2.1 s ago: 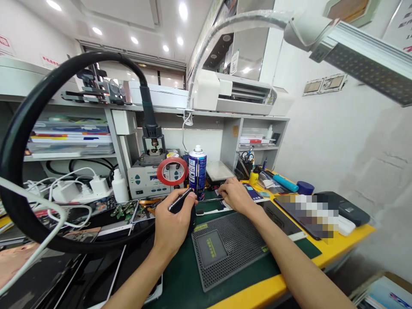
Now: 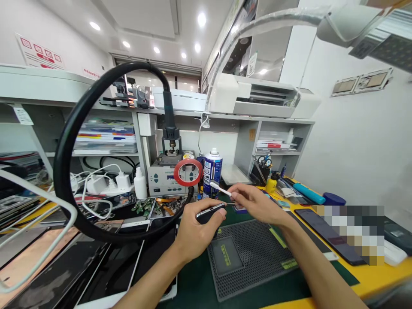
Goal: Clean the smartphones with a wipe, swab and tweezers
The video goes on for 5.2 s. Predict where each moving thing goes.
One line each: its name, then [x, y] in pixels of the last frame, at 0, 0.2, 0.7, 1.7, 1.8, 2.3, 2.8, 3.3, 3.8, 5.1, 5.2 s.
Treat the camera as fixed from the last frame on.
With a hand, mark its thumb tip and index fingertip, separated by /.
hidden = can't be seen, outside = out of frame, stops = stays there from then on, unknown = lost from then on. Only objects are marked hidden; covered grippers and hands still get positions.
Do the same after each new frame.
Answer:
blue smartphone: [211, 212] [212, 214] [214, 214] [214, 217] [215, 216] [215, 215] [217, 219] [217, 215] [218, 221] stops
white cleaning brush: [224, 191] [217, 190] [199, 213] [204, 206] [209, 204] [217, 205] [209, 211] [226, 198] [198, 213] [199, 215] [205, 212]
left hand: [225, 209]/[229, 210] [225, 210]/[229, 211] [226, 211]/[233, 208] [227, 210]/[234, 204] [227, 211]/[234, 204] [227, 211]/[233, 206] [228, 214]/[235, 207] [228, 212]/[233, 208] [229, 216]/[238, 217] [229, 216]/[236, 217] [230, 218]/[236, 223]
right hand: [232, 195]/[228, 198] [233, 192]/[231, 198] [229, 205]/[236, 215] [231, 199]/[241, 211] [235, 197]/[245, 209] [238, 193]/[248, 206] [236, 200]/[246, 211] [241, 190]/[252, 203] [232, 200]/[243, 211] [231, 194]/[243, 210] [233, 192]/[245, 207]

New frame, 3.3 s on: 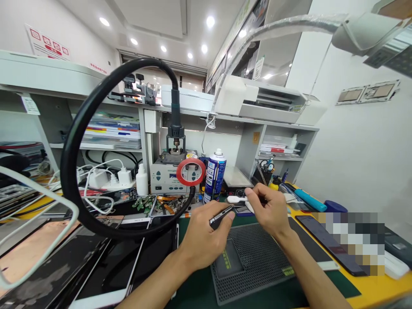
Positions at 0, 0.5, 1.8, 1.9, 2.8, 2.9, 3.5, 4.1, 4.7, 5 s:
blue smartphone: [221, 216] [223, 222] stops
white cleaning brush: [243, 199] [232, 212] [232, 214] [235, 211] [244, 212] [248, 209] [233, 215] [244, 209] [235, 212] [241, 211]
left hand: [233, 214]/[238, 210] [235, 218]/[243, 219] [234, 219]/[241, 219] [235, 220]/[240, 225] [239, 223]/[242, 228] [239, 223]/[243, 226] [236, 221]/[240, 228] stops
right hand: [246, 192]/[257, 207] [237, 202]/[248, 214] [236, 196]/[248, 213] [239, 194]/[250, 210] [252, 194]/[262, 210] [256, 192]/[264, 207] [241, 194]/[250, 212] [252, 192]/[260, 208] [243, 193]/[250, 210] [250, 193]/[259, 210]

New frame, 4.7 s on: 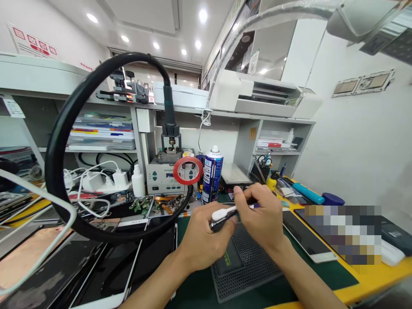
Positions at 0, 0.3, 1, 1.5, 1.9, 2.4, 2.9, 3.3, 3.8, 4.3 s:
blue smartphone: [222, 222] [221, 222] [222, 222] [221, 221] [222, 221] [221, 221] [223, 224] [226, 234] [234, 241] [231, 238]
white cleaning brush: [232, 209] [238, 208] [232, 209] [247, 203] [240, 205] [245, 205] [235, 211] [251, 214] [236, 229] [247, 222]
left hand: [234, 218]/[235, 227] [235, 219]/[237, 224] [235, 218]/[238, 223] [236, 219]/[239, 220] [236, 219]/[237, 225] [236, 220]/[240, 220] [236, 220]/[239, 224] [238, 238]/[246, 241] [243, 249]/[253, 251] [243, 245]/[254, 242]
right hand: [239, 190]/[248, 206] [247, 190]/[256, 207] [239, 191]/[249, 208] [254, 186]/[263, 202] [245, 188]/[255, 204] [252, 187]/[262, 203] [242, 190]/[253, 207] [255, 191]/[267, 206] [239, 200]/[254, 217] [246, 197]/[261, 212]

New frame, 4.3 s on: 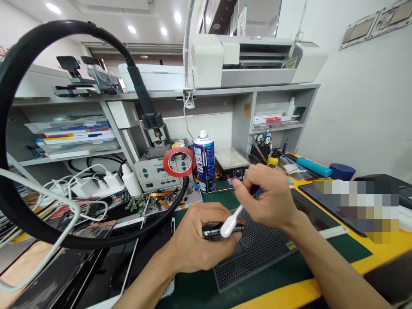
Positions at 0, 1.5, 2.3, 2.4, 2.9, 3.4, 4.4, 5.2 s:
blue smartphone: [222, 231] [202, 217] [197, 207] [188, 208] [183, 205] [222, 187] [215, 197] [214, 196]
white cleaning brush: [238, 212] [245, 188] [243, 172] [249, 165] [231, 194] [267, 157] [256, 183] [258, 207]
left hand: [236, 237]/[248, 232] [221, 204]/[230, 223] [203, 188]/[211, 198] [189, 177]/[198, 184] [160, 171]/[172, 172] [198, 180]/[201, 185] [219, 200]/[222, 189] [213, 198]/[218, 190]
right hand: [236, 184]/[254, 198] [243, 170]/[258, 185] [245, 158]/[246, 181] [253, 154]/[240, 180] [209, 213]/[223, 221] [240, 165]/[242, 172] [222, 195]/[225, 199] [222, 201]/[212, 193]

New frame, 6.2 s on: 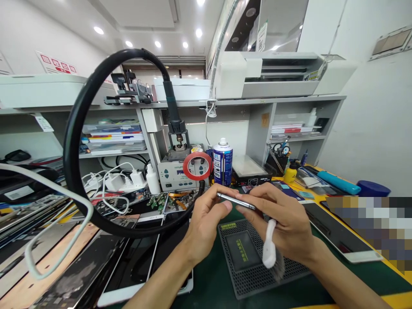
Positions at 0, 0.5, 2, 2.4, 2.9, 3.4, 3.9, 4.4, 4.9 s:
blue smartphone: [236, 202] [238, 206] [244, 232] [246, 233] [244, 232] [237, 230] [235, 229] [231, 225] [220, 217]
white cleaning brush: [270, 233] [279, 209] [272, 197] [267, 200] [284, 191] [277, 191] [275, 190] [304, 218] [295, 203]
left hand: [230, 203]/[238, 197] [233, 196]/[237, 201] [243, 213]/[242, 219] [243, 212]/[241, 220] [240, 207]/[236, 219] [236, 203]/[232, 214] [232, 201]/[229, 213] [229, 199]/[224, 211] [212, 186]/[211, 195]
right hand: [246, 210]/[235, 195] [245, 202]/[242, 201] [247, 208]/[258, 217] [245, 203]/[254, 211] [261, 196]/[257, 198] [254, 187]/[244, 190] [251, 189]/[245, 189] [319, 295]/[300, 289] [282, 235]/[256, 223]

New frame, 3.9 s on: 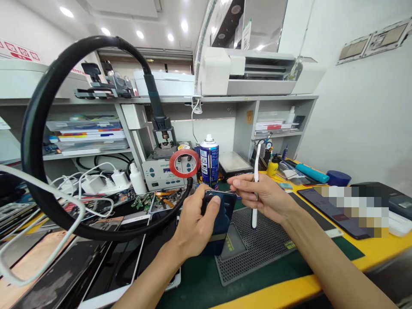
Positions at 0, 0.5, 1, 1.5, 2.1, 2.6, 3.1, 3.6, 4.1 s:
blue smartphone: [219, 221] [215, 218] [205, 212] [195, 205] [194, 200] [190, 202] [191, 198] [194, 188] [190, 190]
white cleaning brush: [256, 182] [277, 204] [270, 192] [229, 211] [230, 209] [225, 215] [230, 210] [225, 231] [220, 210]
left hand: [216, 195]/[214, 206] [214, 193]/[209, 205] [197, 182]/[197, 191] [181, 176]/[178, 187] [183, 177]/[206, 180] [180, 179]/[202, 182] [179, 178]/[198, 181] [180, 172]/[196, 179] [165, 169]/[206, 176]
right hand: [234, 183]/[229, 183] [286, 269]/[274, 267] [258, 221]/[237, 213] [212, 227]/[227, 243] [208, 213]/[219, 234] [203, 217]/[207, 234] [208, 202]/[207, 231] [211, 216]/[207, 206] [202, 218]/[214, 242]

